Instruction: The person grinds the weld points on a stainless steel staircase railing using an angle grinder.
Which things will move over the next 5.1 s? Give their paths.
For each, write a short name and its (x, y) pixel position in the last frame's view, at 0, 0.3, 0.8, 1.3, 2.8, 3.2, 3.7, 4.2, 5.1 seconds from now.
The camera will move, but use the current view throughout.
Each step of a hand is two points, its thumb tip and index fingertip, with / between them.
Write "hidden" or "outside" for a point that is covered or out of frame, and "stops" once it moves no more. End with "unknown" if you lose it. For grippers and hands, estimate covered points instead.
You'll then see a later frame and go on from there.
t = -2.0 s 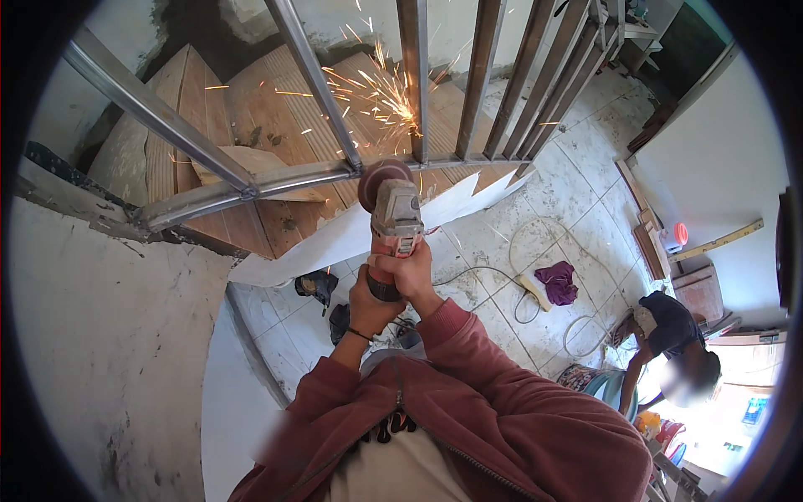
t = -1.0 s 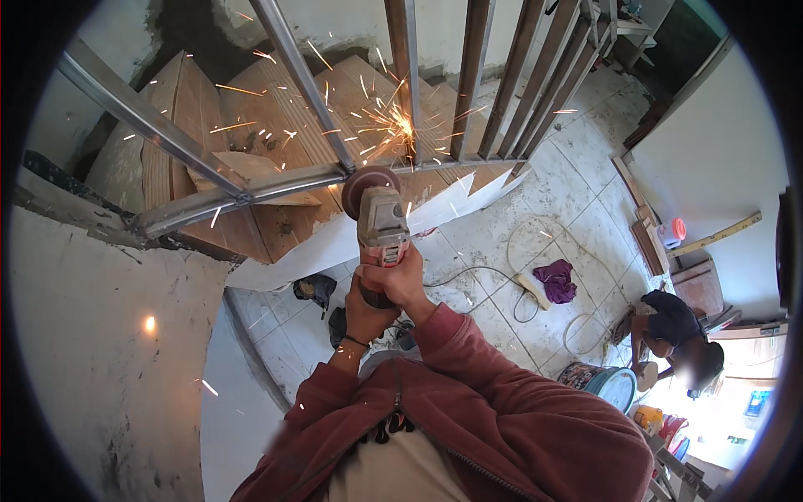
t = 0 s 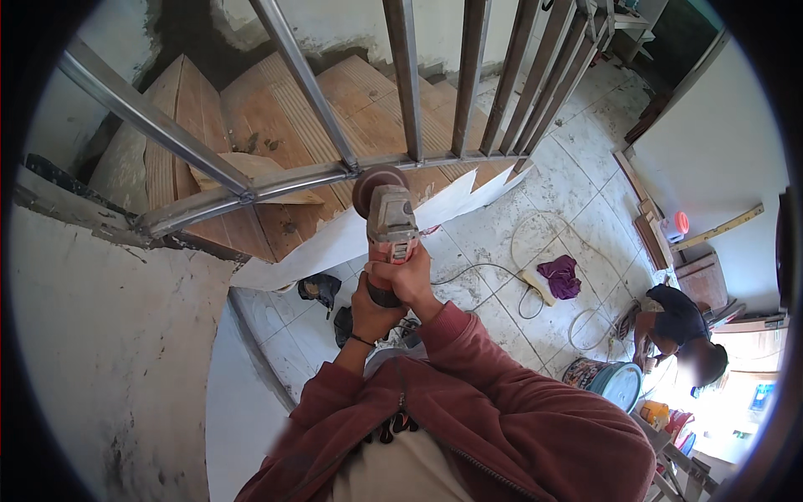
red and grey angle grinder: (390, 225) (388, 226) (388, 225) (386, 226) (389, 228) (386, 228) (372, 257) (353, 263) (365, 250)
left hand: (409, 302)/(378, 268) (410, 302)/(378, 265) (408, 299)/(377, 263) (407, 300)/(377, 264) (405, 309)/(376, 274) (406, 308)/(377, 272) (418, 330)/(387, 295) (430, 314)/(390, 297) (443, 293)/(394, 287)
right hand: (371, 263)/(386, 240) (366, 266)/(383, 240) (367, 266)/(383, 238) (365, 266)/(382, 239) (368, 268)/(383, 242) (366, 266)/(384, 242) (370, 299)/(387, 263) (375, 297)/(376, 259) (389, 288)/(380, 249)

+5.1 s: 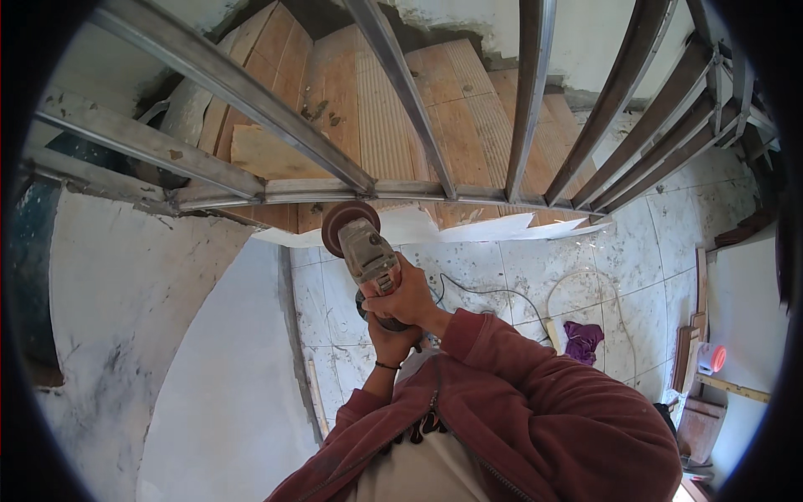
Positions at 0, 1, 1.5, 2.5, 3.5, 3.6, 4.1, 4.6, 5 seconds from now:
red and grey angle grinder: (369, 257) (354, 238) (345, 223) (351, 224) (353, 222) (350, 222) (346, 223) stops
left hand: (423, 324)/(387, 296) (421, 307)/(390, 273) (409, 296)/(386, 260) (418, 300)/(389, 256) (419, 296)/(391, 252) (420, 298)/(392, 253) (417, 298)/(391, 255) stops
right hand: (365, 304)/(379, 264) (344, 299)/(359, 253) (337, 285)/(348, 239) (338, 287)/(350, 240) (339, 285)/(347, 235) (339, 286)/(347, 235) (337, 286)/(346, 238) stops

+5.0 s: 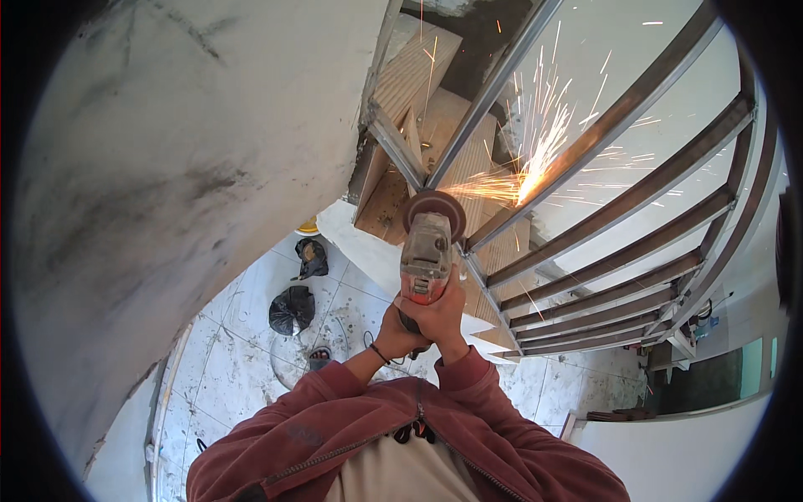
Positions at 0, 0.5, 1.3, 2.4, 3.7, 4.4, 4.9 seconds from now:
red and grey angle grinder: (427, 256) (433, 271) (376, 287) (378, 264) (382, 282) (408, 268) (420, 256)
left hand: (437, 340)/(423, 295) (435, 355)/(423, 311) (409, 362)/(386, 327) (426, 333)/(395, 306) (440, 336)/(424, 314) (448, 336)/(430, 316) (449, 336)/(432, 299)
right hand: (400, 299)/(429, 269) (405, 311)/(436, 284) (371, 338)/(394, 301) (392, 324)/(397, 278) (410, 339)/(392, 281) (414, 326)/(413, 277) (410, 308)/(426, 264)

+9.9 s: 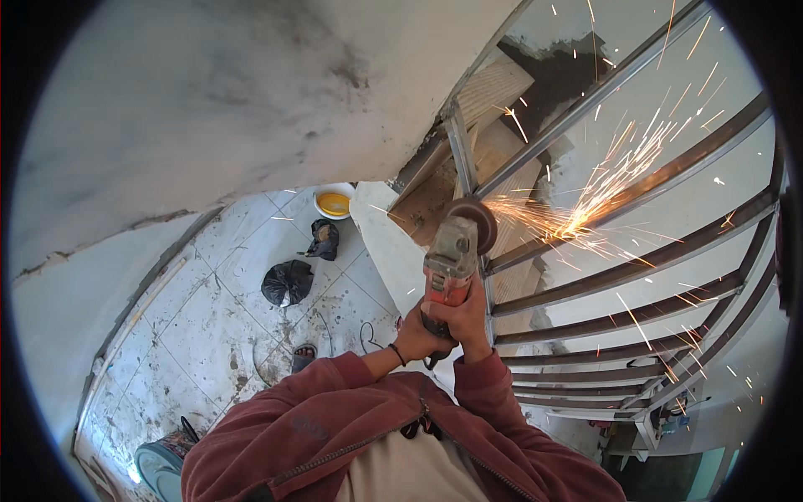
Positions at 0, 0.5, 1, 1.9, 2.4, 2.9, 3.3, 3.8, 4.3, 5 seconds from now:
left hand: (456, 343)/(446, 305) (455, 354)/(450, 318) (456, 350)/(449, 314) (457, 350)/(451, 312) (458, 349)/(452, 317) (459, 352)/(454, 319) (462, 351)/(453, 308) stops

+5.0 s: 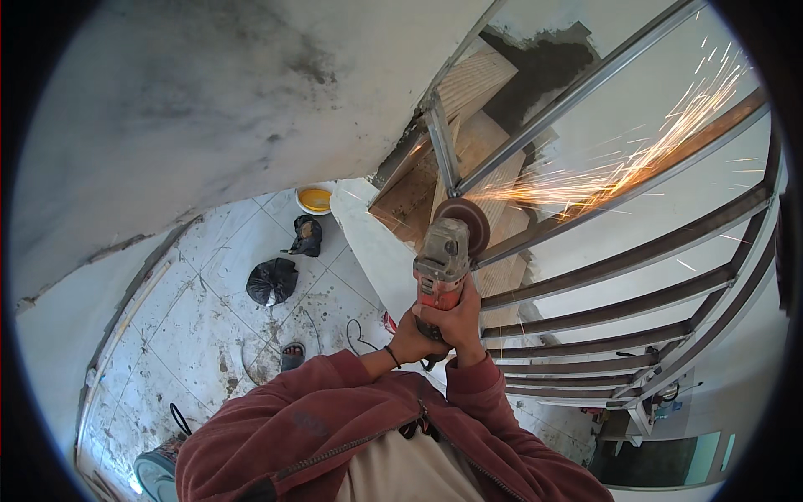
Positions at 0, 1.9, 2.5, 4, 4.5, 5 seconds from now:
left hand: (450, 348)/(446, 307) (450, 344)/(445, 311) (446, 343)/(441, 315) (443, 344)/(428, 299) stops

